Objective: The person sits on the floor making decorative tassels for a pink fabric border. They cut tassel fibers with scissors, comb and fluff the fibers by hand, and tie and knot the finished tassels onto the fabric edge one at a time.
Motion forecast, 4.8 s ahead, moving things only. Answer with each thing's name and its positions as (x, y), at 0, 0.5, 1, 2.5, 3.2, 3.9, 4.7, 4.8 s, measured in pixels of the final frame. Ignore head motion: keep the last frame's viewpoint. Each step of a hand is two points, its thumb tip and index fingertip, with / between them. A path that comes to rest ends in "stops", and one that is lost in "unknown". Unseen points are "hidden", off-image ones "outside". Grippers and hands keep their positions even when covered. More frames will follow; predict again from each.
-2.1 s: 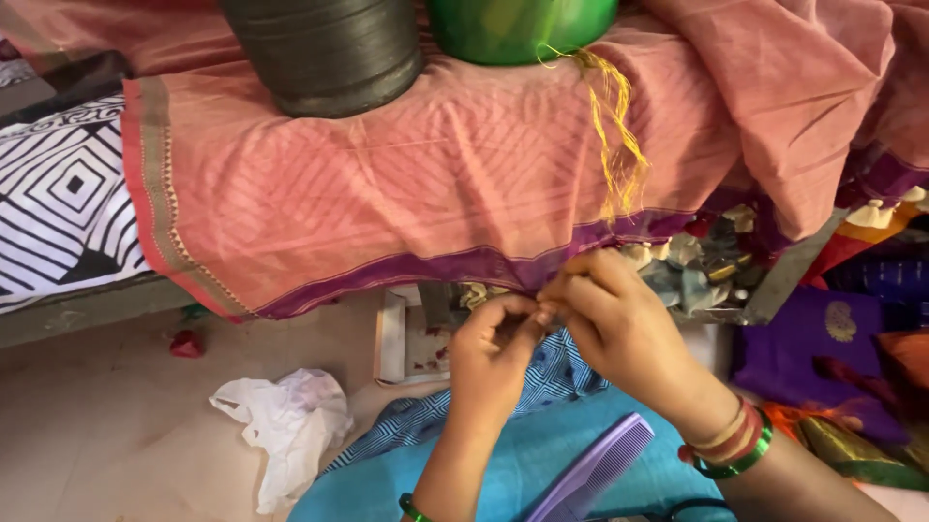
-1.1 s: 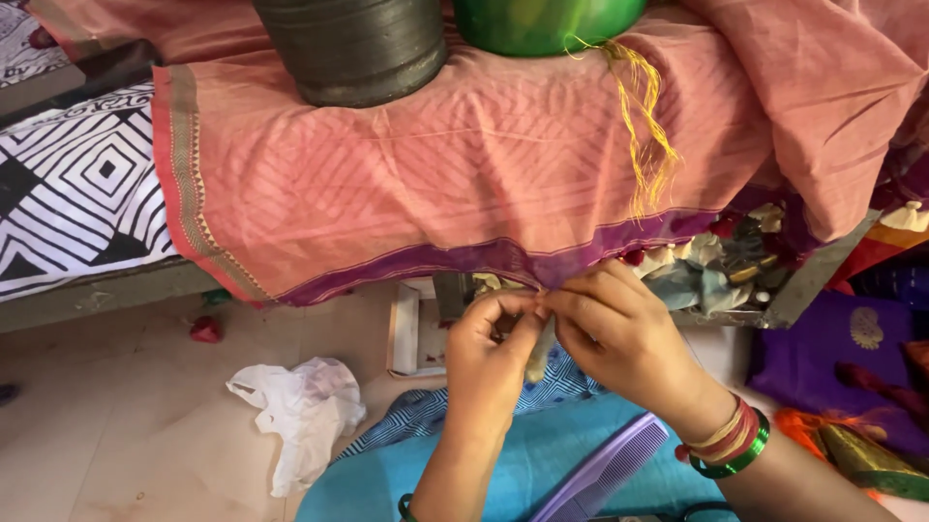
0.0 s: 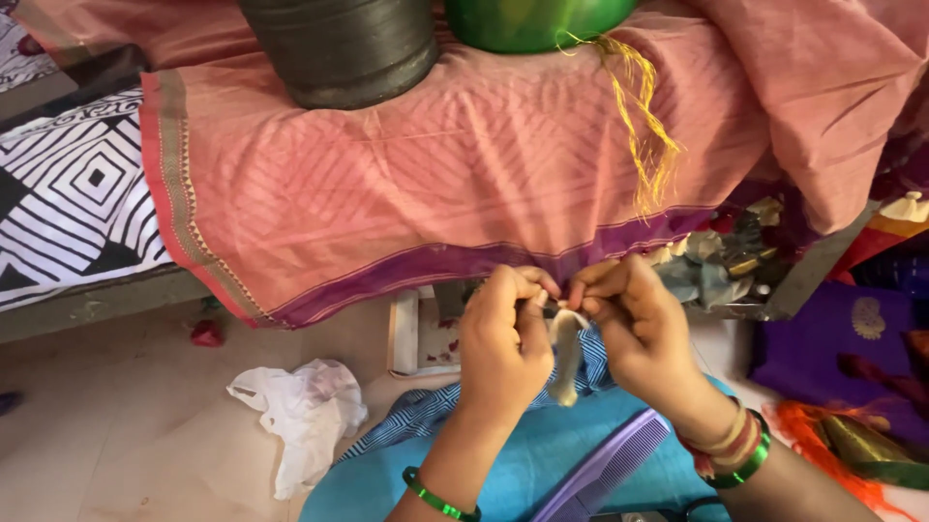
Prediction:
black-handled scissors: (685, 513) (685, 513) (685, 513) (685, 513) (756, 485) (790, 364) (799, 364) (791, 366)
cream thread bundle: (566, 354) (545, 344) (542, 353) (537, 325) (562, 321) (600, 340) stops
pink fabric with purple border: (476, 171) (473, 170) (475, 173) (472, 163) (490, 159) stops
left hand: (538, 295)/(534, 298) (544, 325)/(546, 319) (526, 332)/(527, 329) (514, 305)/(513, 302) (531, 305)/(535, 304) (547, 302)/(548, 303) (550, 310)/(555, 311) (551, 311)/(555, 311)
right hand: (596, 304)/(598, 301) (563, 345)/(559, 337) (567, 297)/(556, 298) (695, 501)/(683, 484) outside/(782, 506) (730, 429)/(792, 427) (711, 433)/(771, 422) (708, 434)/(767, 422)

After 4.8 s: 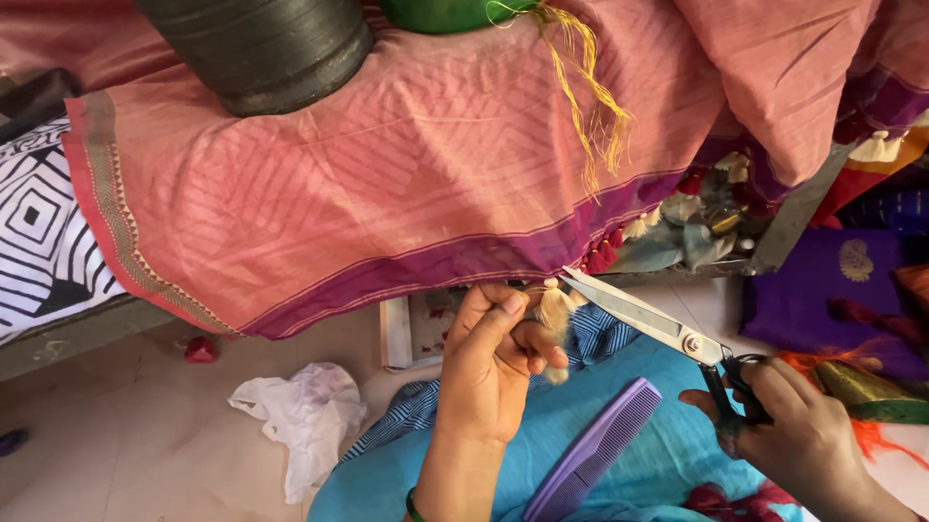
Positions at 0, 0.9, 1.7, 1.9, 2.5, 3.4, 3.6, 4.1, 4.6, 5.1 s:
black-handled scissors: (703, 348) (647, 418) (708, 368) (723, 336) (696, 304) (699, 286) (670, 288) (600, 285) (596, 299) (620, 341)
cream thread bundle: (555, 328) (517, 327) (498, 325) (508, 313) (484, 349) (512, 328) (518, 328) (514, 328) (517, 348) (494, 345)
pink fabric with purple border: (428, 157) (394, 169) (408, 163) (396, 160) (408, 164) (386, 166) stops
left hand: (508, 301)/(512, 299) (488, 314)/(492, 312) (517, 255)/(523, 261) (531, 254)/(536, 268) (549, 284)/(540, 292) (508, 284)/(525, 282) (508, 295)/(526, 292) (511, 304)/(531, 303) (512, 306)/(524, 302) (504, 316)/(512, 316)
right hand: (689, 402)/(745, 385) (674, 500)/(700, 477) (745, 446)/(746, 411) (779, 407)/(768, 372) (766, 369)/(744, 322) (753, 351)/(740, 284) (723, 353)/(714, 280) (646, 358)/(659, 290) (634, 384)/(646, 307) (667, 408)/(685, 369)

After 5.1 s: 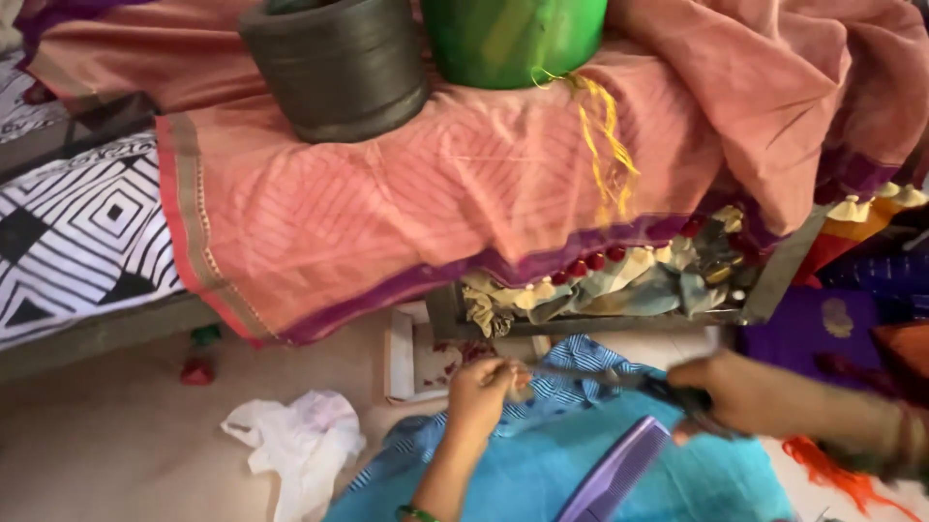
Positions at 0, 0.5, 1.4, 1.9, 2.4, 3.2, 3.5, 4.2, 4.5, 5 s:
black-handled scissors: (631, 381) outside outside outside outside outside outside outside outside (631, 517)
cream thread bundle: (511, 394) (514, 424) (525, 390) (585, 410) (507, 378) (799, 345) (774, 365) (701, 424) stops
dark red thread bundle: outside outside outside outside outside outside outside outside outside (780, 469)
left hand: (519, 365)/(526, 366) (515, 388)/(523, 392) (461, 337)/(480, 336) (569, 352)/(583, 356) (450, 338)/(453, 331) (484, 432)/(475, 423) (466, 421)/(458, 409) (473, 404)/(463, 394) (474, 403)/(464, 392) (638, 403)/(637, 402)
right hand: (684, 443)/(694, 404) outside (612, 420)/(593, 404) (575, 396)/(563, 393) (565, 408)/(560, 424) (889, 359)/(881, 349) (728, 426)/(718, 405) (684, 482)/(683, 471) outside outside/(679, 518)

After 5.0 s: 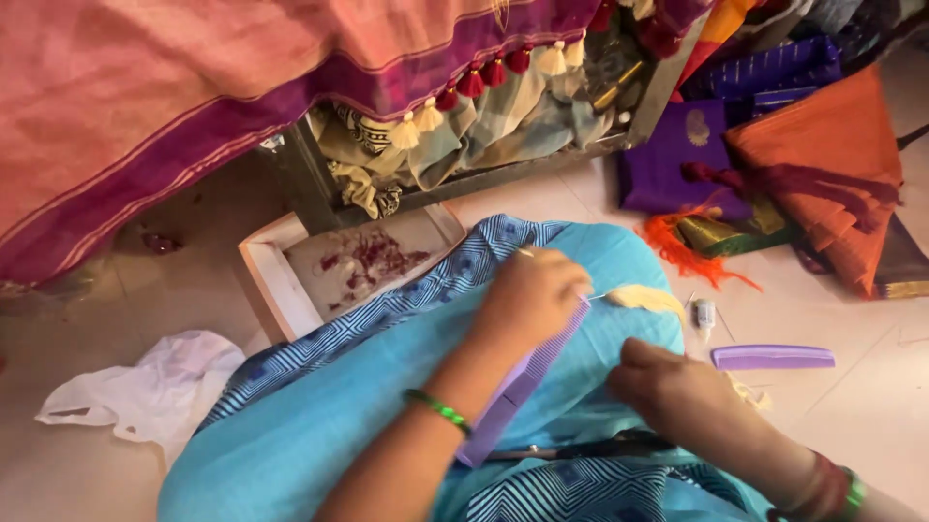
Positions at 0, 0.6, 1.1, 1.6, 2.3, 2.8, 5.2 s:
purple plastic comb: (523, 380) (523, 380) (523, 380) (523, 380) (523, 380) (612, 302) (750, 223)
cream thread bundle: (644, 299) (468, 271) hidden hidden hidden hidden hidden
dark red thread bundle: (706, 303) (750, 244) (672, 213) (759, 152) (565, 243) (568, 262) hidden
left hand: (570, 283)/(569, 280) (369, 300)/(360, 287) (259, 495)/(238, 474) (546, 316)/(552, 305) (399, 319)/(411, 306) (409, 334)/(420, 318) unknown
right hand: (625, 403)/(615, 393) (830, 218)/(788, 236) (704, 178)/(690, 167) (576, 338)/(557, 299) (639, 307)/(611, 294) (645, 331)/(638, 310) (745, 256)/(747, 261)

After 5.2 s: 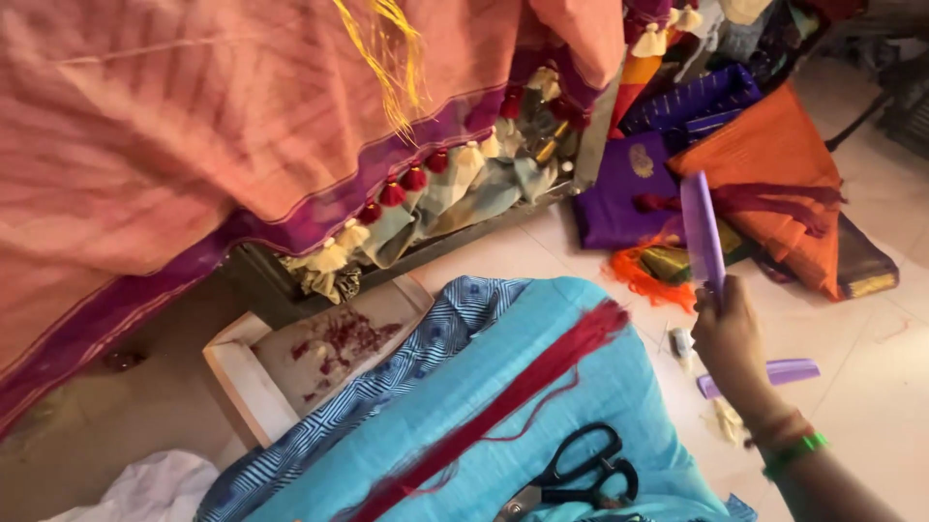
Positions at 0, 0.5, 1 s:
purple plastic comb: (705, 249) (634, 261) (572, 316)
right hand: (703, 291)/(707, 294) (657, 313)/(650, 305) (615, 348)/(612, 331)

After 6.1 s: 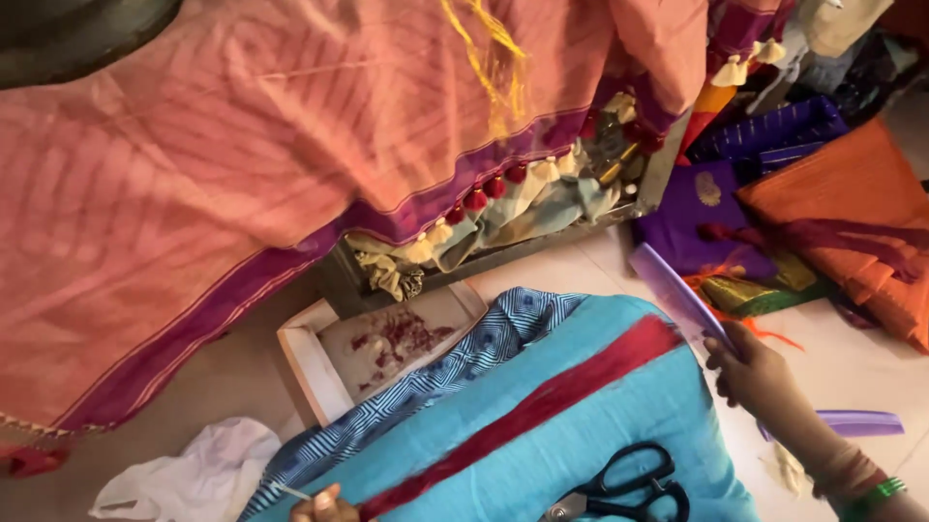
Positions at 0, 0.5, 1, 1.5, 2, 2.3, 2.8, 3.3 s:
purple plastic comb: (688, 302) (735, 290) (738, 290) (615, 496) stops
dark red thread bundle: (523, 416) (528, 425) (496, 436) (410, 466) (502, 349) (589, 240) (585, 308) (490, 342)
pink fabric with purple border: (305, 138) (305, 138) (305, 138) (305, 138) (305, 138) (305, 138) (305, 138) (319, 157)
right hand: (705, 349)/(705, 336) (734, 346)/(736, 340) (777, 340)/(766, 340) (586, 410)/(557, 366) (540, 335)/(526, 322) (704, 172)/(645, 192) (631, 218)/(613, 203) (461, 281)/(462, 293)

